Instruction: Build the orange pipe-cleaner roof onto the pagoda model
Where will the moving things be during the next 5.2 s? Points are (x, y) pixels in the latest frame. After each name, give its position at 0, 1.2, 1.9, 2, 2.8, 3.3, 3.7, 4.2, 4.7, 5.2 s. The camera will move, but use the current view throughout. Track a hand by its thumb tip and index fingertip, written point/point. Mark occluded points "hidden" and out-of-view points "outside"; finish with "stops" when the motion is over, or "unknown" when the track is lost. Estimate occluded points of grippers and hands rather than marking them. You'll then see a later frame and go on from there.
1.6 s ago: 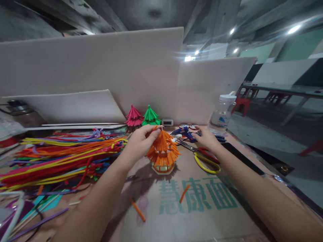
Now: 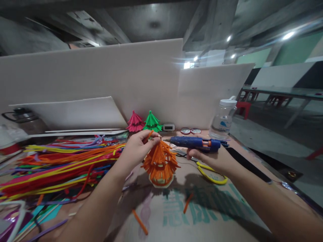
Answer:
blue hot glue gun: hidden hidden (198, 150) (198, 151) (195, 155) (194, 158) (194, 158) (195, 155) (200, 152) (203, 148)
right hand: (186, 153)/(189, 148) (184, 155)/(187, 150) (184, 160)/(190, 153) (184, 160)/(190, 154) (185, 166)/(187, 159) (184, 170)/(185, 161) (187, 172)/(184, 162) (186, 167)/(189, 158) (186, 161)/(188, 152) (186, 157)/(184, 149)

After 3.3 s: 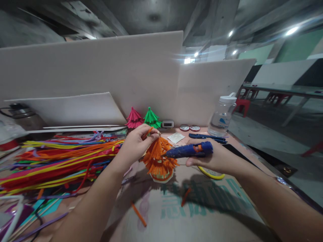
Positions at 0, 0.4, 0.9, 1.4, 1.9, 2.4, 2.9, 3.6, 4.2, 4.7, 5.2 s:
long orange pipe cleaner: (151, 130) (151, 131) (151, 131) (153, 132) (153, 132) (151, 132) (150, 132) (154, 127) (137, 151) (128, 136) hidden
blue hot glue gun: (191, 151) (191, 151) (192, 147) (196, 144) (198, 141) (198, 141) (195, 147) (187, 140) (182, 132) (186, 135) (186, 135)
left hand: (158, 134)/(158, 137) (158, 134)/(158, 137) (159, 134)/(159, 138) (160, 135)/(160, 138) (160, 137)/(161, 140) (160, 136)/(161, 139) (159, 135)/(159, 137) (154, 130)/(158, 135) (132, 118)/(137, 119) (96, 109)/(102, 108) unknown
right hand: (182, 165)/(183, 157) (184, 167)/(182, 157) (184, 162)/(187, 154) (184, 156)/(186, 148) (183, 152)/(182, 144) (186, 154)/(187, 147) (184, 159)/(188, 152) (193, 136)/(194, 134) (183, 132)/(184, 130) (196, 133)/(197, 128) (202, 127)/(190, 130)

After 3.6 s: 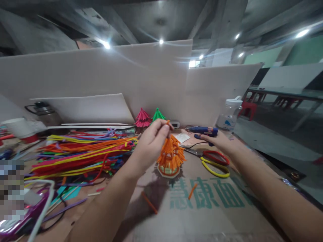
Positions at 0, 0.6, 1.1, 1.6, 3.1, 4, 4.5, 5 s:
long orange pipe cleaner: (168, 124) (156, 143) (153, 128) hidden (204, 186) (201, 187) (184, 190) (182, 188)
blue hot glue gun: (204, 131) (192, 130) (195, 132) stops
left hand: (169, 126)/(171, 131) (154, 115)/(155, 117) (133, 106)/(133, 106) unknown
right hand: (200, 136)/(200, 134) (190, 133)/(190, 130) (203, 133)/(203, 129) (211, 125)/(199, 129) (178, 144)/(183, 152) (178, 147)/(179, 154) (176, 151)/(180, 158) (173, 163)/(177, 170)

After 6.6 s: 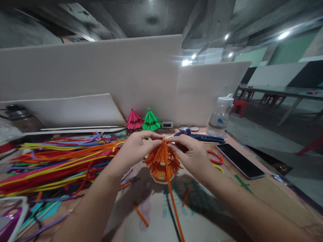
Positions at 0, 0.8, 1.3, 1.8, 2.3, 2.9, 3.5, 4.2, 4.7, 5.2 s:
long orange pipe cleaner: (171, 193) (175, 193) (176, 199) (176, 199) (178, 200) (180, 201) (181, 200) (181, 198) (180, 197) (179, 196)
left hand: (162, 141)/(163, 140) (163, 137)/(164, 136) (168, 139)/(167, 138) (163, 142)/(170, 144) (162, 144)/(165, 145) (162, 143)/(165, 144) (165, 144)/(169, 144) (165, 136)/(165, 136) stops
right hand: (170, 145)/(165, 143) (175, 145)/(175, 154) (166, 167)/(168, 173) (166, 167)/(170, 173) (167, 167)/(169, 171) (168, 165)/(170, 171) (168, 164)/(170, 169) (172, 150)/(168, 152) (232, 112)/(227, 126) unknown

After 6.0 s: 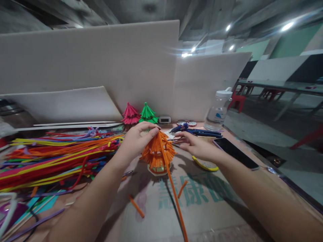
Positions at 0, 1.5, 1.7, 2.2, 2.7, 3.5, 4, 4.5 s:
orange pipe-cleaner pagoda model: (158, 153) (163, 158) (164, 158) (164, 157) (161, 157) (162, 158) (161, 156) (157, 157)
long orange pipe cleaner: (173, 188) (195, 191) (195, 191) (194, 193) (198, 193) (192, 191) (191, 191) (173, 188)
left hand: (160, 129)/(159, 132) (165, 133)/(164, 136) (166, 135)/(165, 138) (161, 133)/(162, 137) (162, 133)/(162, 137) (163, 133)/(163, 136) (162, 131)/(163, 133) (157, 129)/(159, 133)
right hand: (179, 145)/(175, 139) (171, 143)/(169, 144) (170, 144)/(169, 145) (171, 144)/(173, 146) (171, 157)/(169, 155) (168, 142)/(166, 142) (170, 158)/(174, 165) (189, 148)/(187, 146)

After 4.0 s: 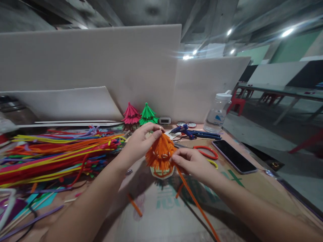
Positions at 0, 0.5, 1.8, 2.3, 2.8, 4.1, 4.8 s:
long orange pipe cleaner: (189, 190) (172, 186) (171, 190) stops
red and yellow handled scissors: (204, 154) (204, 154) hidden (216, 159) (211, 164) (200, 160) (200, 161)
left hand: (162, 131)/(163, 133) (157, 128)/(159, 133) (146, 182)/(153, 158) (160, 168)/(159, 159) unknown
right hand: (170, 157)/(173, 164) (188, 149)/(186, 146) unknown

